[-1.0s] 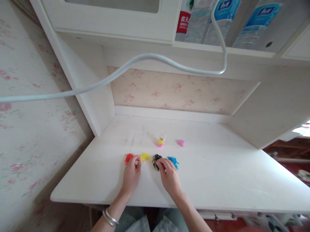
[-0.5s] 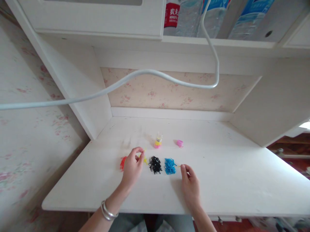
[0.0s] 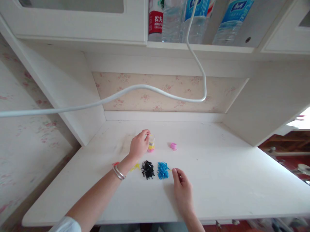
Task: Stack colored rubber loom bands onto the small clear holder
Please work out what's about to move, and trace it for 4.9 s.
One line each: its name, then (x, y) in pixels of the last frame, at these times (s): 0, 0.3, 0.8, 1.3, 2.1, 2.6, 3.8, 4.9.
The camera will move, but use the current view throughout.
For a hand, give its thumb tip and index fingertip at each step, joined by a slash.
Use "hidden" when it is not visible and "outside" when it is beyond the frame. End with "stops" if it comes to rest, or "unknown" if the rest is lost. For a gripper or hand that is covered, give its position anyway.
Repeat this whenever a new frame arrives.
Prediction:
yellow loom band: (170, 169) (170, 169) (170, 170) (169, 170) (166, 172) (164, 167) hidden hidden
yellow loom band: hidden hidden hidden hidden hidden (132, 171) (132, 173) (153, 138)
left hand: (149, 136)/(150, 133) (150, 137)/(153, 131) (140, 141)/(144, 136) (128, 172)/(128, 171) (128, 173)/(130, 173) (128, 177)/(131, 174) (128, 179)/(131, 178) (150, 135)/(151, 134)
right hand: (174, 171)/(172, 172) (174, 171)/(172, 172) (174, 171)/(172, 171) (172, 171)/(171, 172) (170, 173)/(168, 174) (167, 169)/(166, 170) (165, 139)/(164, 141) (172, 155)/(170, 158)

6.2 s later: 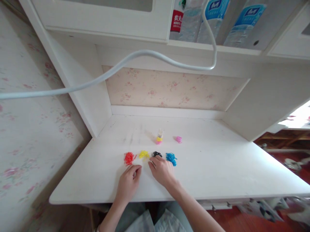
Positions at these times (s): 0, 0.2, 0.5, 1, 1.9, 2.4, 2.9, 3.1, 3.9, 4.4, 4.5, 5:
yellow loom band: hidden hidden (144, 156) (162, 132) hidden hidden hidden hidden hidden hidden hidden hidden
yellow loom band: hidden hidden hidden hidden hidden hidden hidden hidden (150, 143) (163, 130) (163, 130) hidden
left hand: (140, 169)/(142, 168) (139, 168)/(141, 168) (139, 169)/(141, 169) (139, 169)/(142, 169) (140, 166)/(143, 165) (140, 165)/(142, 163) (141, 156)/(141, 158) (142, 156)/(142, 158) (149, 143)/(149, 143) (160, 127)/(162, 127) (160, 127)/(162, 127) (150, 135)/(152, 135)
right hand: (151, 161)/(150, 162) (145, 161)/(146, 163) (147, 159)/(147, 162) (166, 129)/(165, 131) (167, 131)/(166, 132) (154, 168)/(151, 170) (155, 166)/(152, 170) (156, 166)/(153, 170) (157, 164)/(153, 166) stops

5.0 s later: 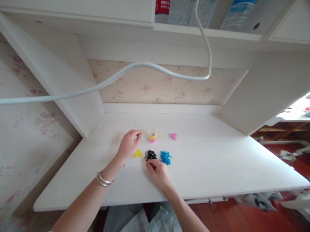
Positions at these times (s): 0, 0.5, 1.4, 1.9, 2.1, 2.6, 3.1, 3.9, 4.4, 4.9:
yellow loom band: hidden hidden hidden (142, 155) (144, 155) (156, 127) (153, 129) hidden hidden hidden
yellow loom band: hidden hidden hidden hidden (133, 160) (134, 161) (133, 161) (133, 161) (142, 149) (156, 130)
left hand: (141, 134)/(143, 133) (134, 160)/(133, 160) (129, 159)/(131, 159) (128, 159)/(131, 157) (128, 167)/(132, 162) (130, 168)/(133, 165) (129, 168)/(132, 165) (130, 166)/(132, 164) (140, 150)/(140, 149) (154, 127)/(156, 127)
right hand: (150, 163)/(145, 165) (144, 161)/(142, 162) (143, 161)/(142, 163) (147, 158)/(145, 157) (149, 158)/(146, 157) (160, 123)/(160, 124) (156, 125)/(155, 125) (167, 143)/(165, 143) (179, 144)/(176, 144) (178, 143)/(175, 143)

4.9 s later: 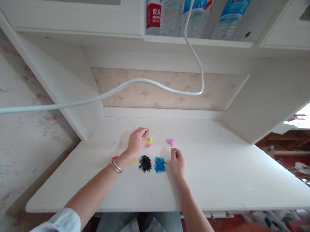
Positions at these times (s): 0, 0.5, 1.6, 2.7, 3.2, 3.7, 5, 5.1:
yellow loom band: hidden hidden (127, 160) (147, 133) hidden hidden hidden hidden
left hand: (148, 132)/(150, 132) (136, 139)/(139, 138) (116, 174)/(120, 174) (118, 175)/(121, 175) (118, 175)/(121, 174) (127, 169)/(128, 169) (146, 131)/(147, 131) (147, 130)/(149, 131)
right hand: (173, 149)/(171, 149) (173, 149)/(171, 149) (129, 163)/(129, 167) (150, 130)/(150, 131) (157, 135)/(158, 136) (170, 152)/(169, 152) stops

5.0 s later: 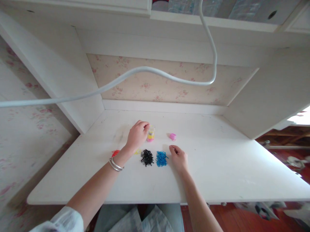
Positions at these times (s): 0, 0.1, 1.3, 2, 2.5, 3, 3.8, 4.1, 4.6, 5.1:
yellow loom band: hidden hidden hidden (136, 150) (138, 135) (151, 128) hidden hidden hidden hidden
left hand: (148, 125)/(150, 126) (150, 125)/(151, 126) (129, 169)/(133, 169) (127, 166)/(131, 165) (126, 166)/(130, 165) (126, 167)/(131, 166) (127, 166)/(131, 166) (130, 160)/(132, 160) (129, 152)/(130, 154) (129, 153)/(130, 154)
right hand: (171, 147)/(169, 148) (172, 147)/(169, 148) (166, 147)/(165, 147) (140, 149)/(141, 150) (141, 136)/(141, 137) (154, 125)/(155, 125) (169, 149)/(168, 149) (170, 151)/(169, 152) stops

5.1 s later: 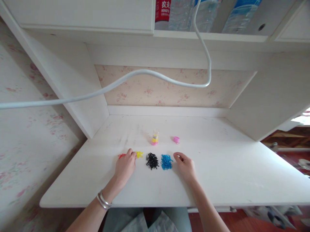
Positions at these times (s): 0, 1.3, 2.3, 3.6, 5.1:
yellow loom band: (137, 154) (155, 130) hidden hidden hidden
left hand: (135, 157)/(135, 158) (153, 127)/(154, 127) (137, 167)/(139, 169) (128, 168)/(128, 176) (135, 163)/(135, 163)
right hand: (176, 155)/(174, 156) (176, 155)/(174, 156) (175, 156)/(173, 157) (151, 140)/(150, 143) (172, 155)/(170, 156)

